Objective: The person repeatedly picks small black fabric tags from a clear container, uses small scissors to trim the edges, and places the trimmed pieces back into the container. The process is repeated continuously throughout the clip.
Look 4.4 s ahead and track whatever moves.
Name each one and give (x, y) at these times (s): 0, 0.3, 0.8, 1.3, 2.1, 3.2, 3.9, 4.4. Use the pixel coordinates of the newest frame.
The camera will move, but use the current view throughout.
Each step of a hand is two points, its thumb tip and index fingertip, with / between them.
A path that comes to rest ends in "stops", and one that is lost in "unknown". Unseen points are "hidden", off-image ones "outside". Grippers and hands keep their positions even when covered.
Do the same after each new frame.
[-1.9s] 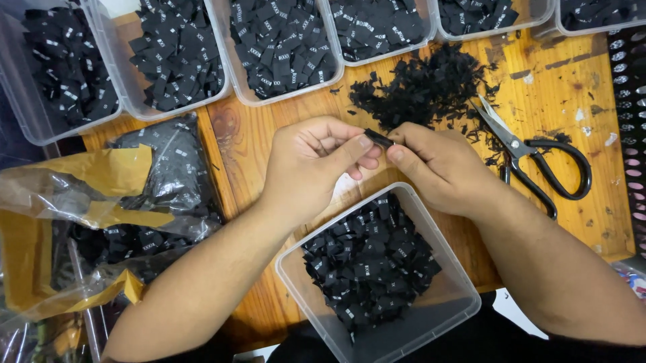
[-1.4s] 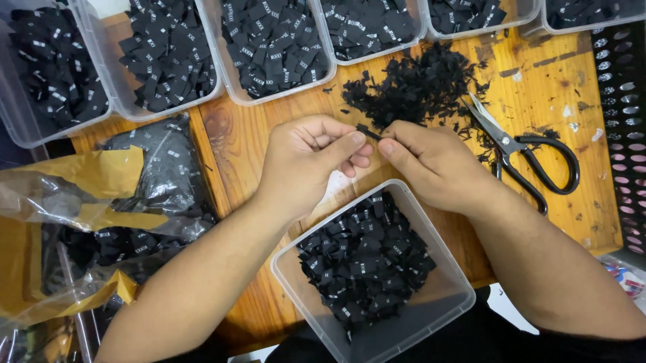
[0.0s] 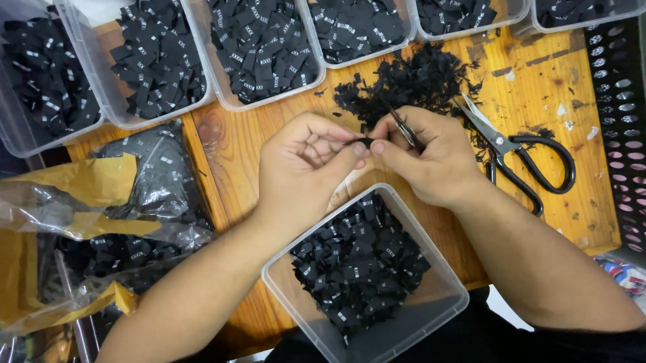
small black thread snips: (406, 131) (405, 131) (401, 132) (399, 136) (380, 139) (374, 142) (372, 132) (405, 135)
small black fabric tag: (364, 142) (369, 146) (356, 139) (365, 145) (352, 130) (354, 135) (354, 134) (366, 143)
left hand: (365, 149)/(351, 141) (368, 150)/(368, 142) (356, 144)/(336, 144) (367, 155)/(354, 136) (347, 132)/(351, 126) (354, 142)/(356, 135) (353, 140)/(356, 135) (361, 151)/(369, 132)

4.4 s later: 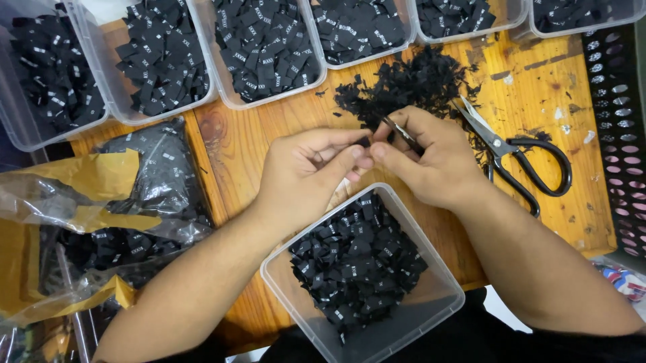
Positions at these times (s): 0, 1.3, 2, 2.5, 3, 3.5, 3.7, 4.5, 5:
small black thread snips: (403, 135) (435, 89) (404, 154) (441, 230) (484, 178) (477, 183) (476, 179) (381, 127) (377, 130)
left hand: (359, 150)/(368, 132) (356, 140)/(364, 138) (359, 155)/(369, 155) (350, 152)/(361, 155) (325, 275)/(329, 308) (337, 258)/(347, 270) (379, 266)/(371, 268) (339, 131)/(341, 129) (343, 127)/(343, 119)
right hand: (376, 146)/(376, 137) (405, 97)/(406, 98) (379, 165)/(369, 147) (419, 221)/(442, 251) (441, 170)/(450, 156) (433, 179)/(442, 158) (445, 193)/(445, 156) (377, 135)/(369, 111) (370, 136)/(368, 119)

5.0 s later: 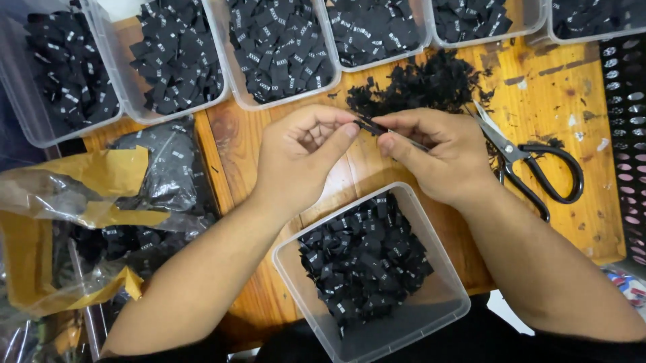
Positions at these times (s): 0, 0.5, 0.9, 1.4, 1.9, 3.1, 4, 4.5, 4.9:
small black fabric tag: (358, 123) (361, 128) (362, 128) (362, 129) (364, 130) (372, 134) stops
left hand: (356, 130)/(356, 122) (356, 134)/(355, 128) (357, 134)/(356, 128) (358, 135)/(356, 129) (360, 136)/(351, 112) (365, 143)/(357, 122) stops
right hand: (382, 139)/(380, 122) (382, 144)/(380, 125) (382, 144)/(379, 128) (381, 141)/(378, 129) (392, 135)/(389, 123) (399, 134)/(394, 126) (393, 141)/(390, 132) stops

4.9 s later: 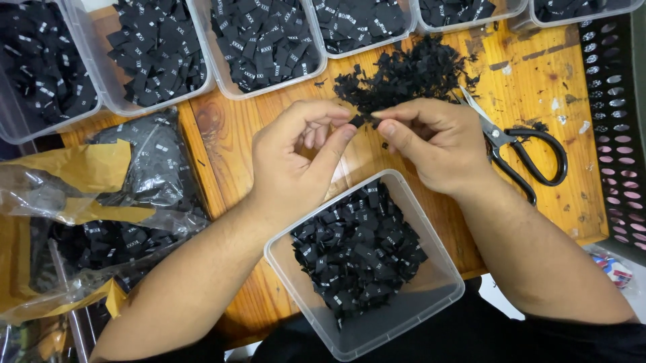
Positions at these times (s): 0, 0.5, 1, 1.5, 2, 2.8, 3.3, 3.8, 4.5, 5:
small black thread snips: (380, 116) (412, 110) (403, 125) (402, 117) (398, 125) (410, 121) (400, 122) (381, 117) (377, 121) (372, 123)
left hand: (352, 128)/(348, 114) (341, 127)/(362, 100) (359, 134)/(370, 103) (344, 128)/(336, 124) (361, 135)/(367, 122) (364, 133)/(363, 120) (353, 124)/(355, 116) (348, 127)/(354, 106) (350, 129)/(355, 107) (351, 133)/(355, 110)
right hand: (383, 125)/(378, 118) (389, 123)/(385, 103) (374, 138)/(372, 131) (369, 136)/(366, 122) (370, 136)/(368, 131) (378, 127)/(376, 123) (372, 127)/(369, 122) (389, 128)/(371, 138) (386, 130)/(381, 151) (382, 131)/(372, 150)

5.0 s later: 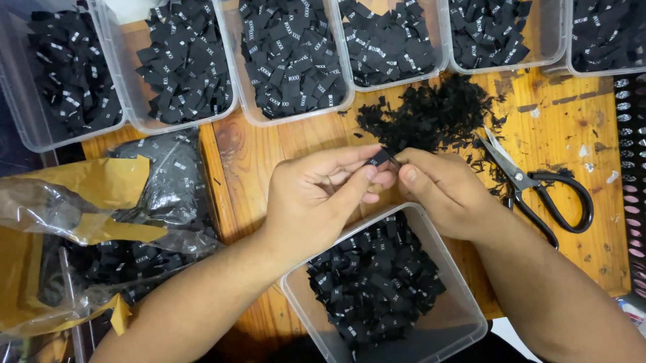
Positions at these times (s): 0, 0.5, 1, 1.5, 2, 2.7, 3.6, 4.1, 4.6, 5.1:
small black thread snips: (395, 161) (392, 160) (393, 161) (387, 163) (388, 165) (387, 167) (385, 168) (381, 164) (381, 161) (398, 157)
small black fabric tag: (378, 159) (379, 159) (377, 164) (378, 159) (379, 159) (378, 160) (377, 163) (374, 160) (376, 157) (365, 151)
left hand: (373, 174)/(379, 151) (375, 174)/(379, 154) (377, 177)/(378, 160) (375, 168)/(376, 165) (374, 171)/(376, 165) (374, 170)/(375, 166) (373, 172)/(374, 168) (373, 166)/(373, 168) (373, 164)/(375, 161) (364, 164)/(368, 140)
right hand: (405, 172)/(391, 187) (401, 173)/(399, 193) (404, 172)/(385, 189) (398, 173)/(385, 190) (395, 179)/(382, 189) (393, 179)/(390, 194) (394, 179)/(399, 196) (390, 174)/(409, 197) (391, 169)/(402, 196) (406, 162)/(406, 192)

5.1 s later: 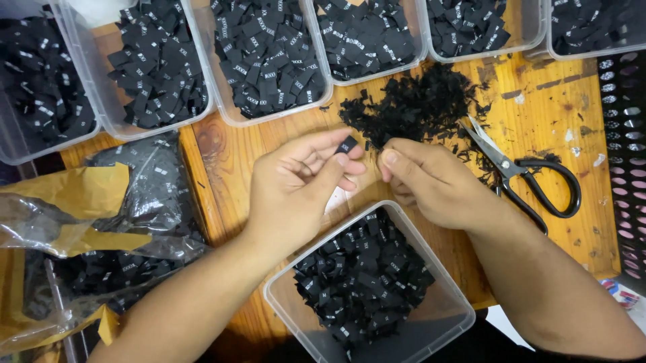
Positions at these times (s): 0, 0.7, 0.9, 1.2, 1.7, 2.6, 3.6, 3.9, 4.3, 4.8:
small black thread snips: (382, 150) (375, 151) (372, 152) (373, 155) (398, 166) (392, 171) (399, 179) (412, 161) (414, 169) (427, 161)
small black fabric tag: (346, 146) (291, 111) (196, 72) hidden hidden hidden hidden hidden hidden hidden
small black fabric tag: hidden hidden hidden hidden hidden hidden (341, 219) (342, 201) (364, 189) (369, 181)
left hand: (347, 160)/(350, 134) (290, 125)/(281, 107) (188, 81)/(180, 77) (152, 99)/(157, 88) (324, 272)/(325, 258) (337, 248)/(333, 246) (345, 215)/(351, 179) (343, 204)/(333, 141) (366, 202)/(361, 131) (365, 188)/(371, 175)
right hand: (389, 155)/(391, 186) (385, 159)/(387, 190) (382, 161)/(385, 191) (381, 163)/(383, 193) (376, 175)/(370, 159) (367, 183)/(362, 161) (381, 196)/(366, 181) (383, 172)/(378, 157) (376, 179)/(379, 181) (384, 168)/(386, 169)

